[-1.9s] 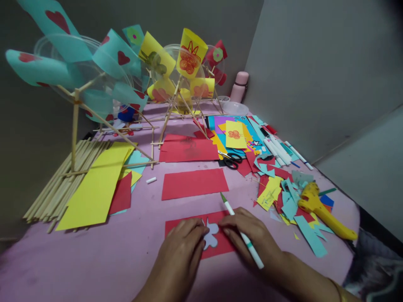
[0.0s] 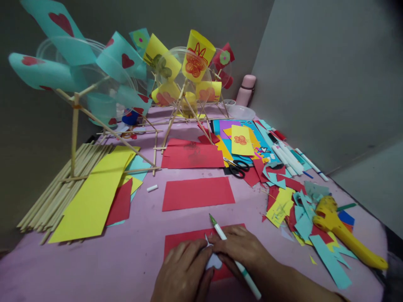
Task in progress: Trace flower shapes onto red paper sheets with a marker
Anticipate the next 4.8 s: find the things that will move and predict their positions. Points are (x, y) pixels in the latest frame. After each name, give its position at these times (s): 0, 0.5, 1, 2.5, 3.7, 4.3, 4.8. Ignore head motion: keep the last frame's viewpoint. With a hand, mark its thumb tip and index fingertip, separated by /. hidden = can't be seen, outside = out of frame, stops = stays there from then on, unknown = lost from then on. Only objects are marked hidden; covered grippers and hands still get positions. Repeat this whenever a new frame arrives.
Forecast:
white marker with green tip: (236, 258) (235, 255) (248, 253) (241, 259) (236, 256) (236, 254) (236, 253)
left hand: (208, 265)/(214, 249) (206, 286)/(212, 264) (207, 285)/(212, 263) (210, 285)/(213, 262) (198, 272)/(215, 250) (203, 266)/(212, 251) (201, 261)/(211, 247)
right hand: (214, 253)/(206, 248) (220, 253)/(210, 254) (232, 250)/(222, 256) (229, 265)/(214, 256) (219, 265)/(210, 246) (217, 263)/(213, 249) (218, 266)/(208, 238)

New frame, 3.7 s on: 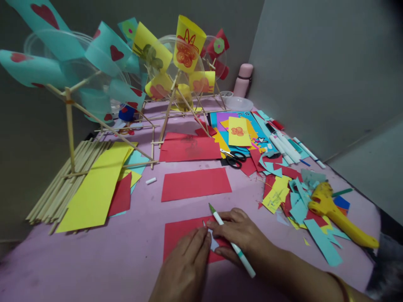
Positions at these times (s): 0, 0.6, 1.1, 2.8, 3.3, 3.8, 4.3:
white marker with green tip: (232, 241) (231, 239) (231, 238) (255, 216) (251, 216) (247, 217) (247, 219)
pale butterfly-shaped paper cutout: (212, 240) (211, 239) (210, 238) (225, 220) (223, 223) (222, 227) (222, 229)
left hand: (196, 256)/(212, 236) (201, 251)/(210, 237) (198, 246)/(209, 234) (218, 220)/(211, 220) (213, 213)/(209, 226) (213, 215)/(210, 230) (205, 213)/(205, 225)
right hand: (215, 249)/(207, 232) (213, 247)/(209, 235) (215, 250)/(205, 225) (228, 224)/(229, 213) (226, 226)/(228, 214) (222, 229)/(224, 216) (223, 232)/(224, 220)

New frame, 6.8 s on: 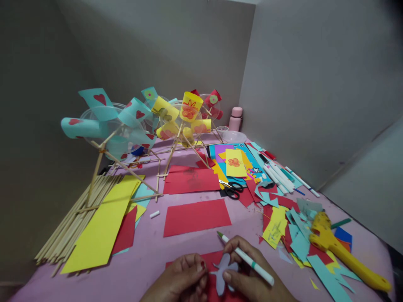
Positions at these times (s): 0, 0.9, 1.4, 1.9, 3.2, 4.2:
left hand: (207, 263)/(203, 275) (213, 266)/(207, 272) (215, 268)/(211, 274) (213, 268)/(212, 273) (213, 272)/(207, 277) (213, 266)/(210, 270)
right hand: (224, 278)/(225, 260) (223, 285)/(222, 266) (224, 287)/(223, 267) (224, 286)/(223, 268) (225, 279)/(226, 261) (223, 280)/(225, 262)

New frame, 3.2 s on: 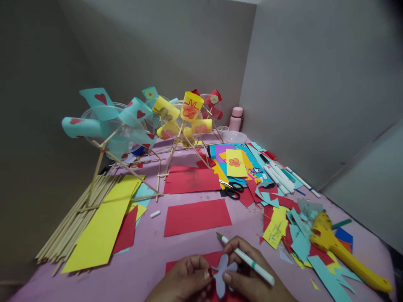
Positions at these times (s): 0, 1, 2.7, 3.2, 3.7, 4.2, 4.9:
white marker with green tip: (246, 259) (246, 259) (235, 269) (234, 267) (240, 266) (234, 281) (243, 289)
pale butterfly-shaped paper cutout: (224, 274) (223, 275) (213, 283) (213, 282) (216, 280) stops
left hand: (213, 272)/(207, 277) (213, 266)/(210, 270) (202, 276)/(199, 290) (200, 277)/(198, 277) outside/(219, 288) outside/(216, 288) (211, 301)/(214, 284)
right hand: (225, 280)/(226, 261) (224, 280)/(225, 262) (225, 273)/(218, 263) (224, 272)/(217, 261) (226, 264)/(220, 260) (229, 277)/(213, 272) (229, 286)/(218, 280)

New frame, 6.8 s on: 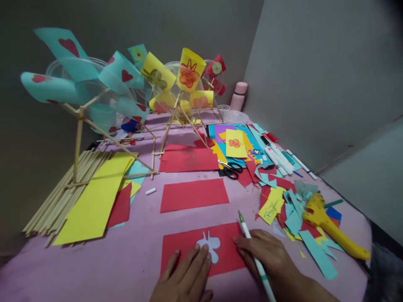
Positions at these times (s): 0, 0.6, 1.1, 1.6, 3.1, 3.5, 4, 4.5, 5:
white marker with green tip: (256, 257) (255, 255) (230, 258) (233, 264) stops
left hand: (211, 282)/(212, 259) (208, 282)/(211, 260) (205, 282)/(209, 260) (190, 282)/(203, 264) (206, 281)/(210, 257) (203, 274)/(209, 256) stops
right hand: (243, 247)/(233, 246) (242, 247)/(233, 247) (223, 261)/(212, 258) (226, 264)/(215, 263) (224, 263)/(216, 261) stops

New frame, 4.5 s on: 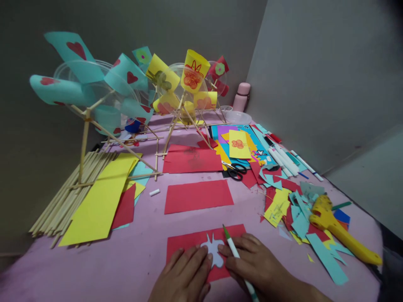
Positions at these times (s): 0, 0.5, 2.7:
right hand: (231, 264)/(222, 264) (232, 264)/(224, 265) (220, 256)/(213, 250)

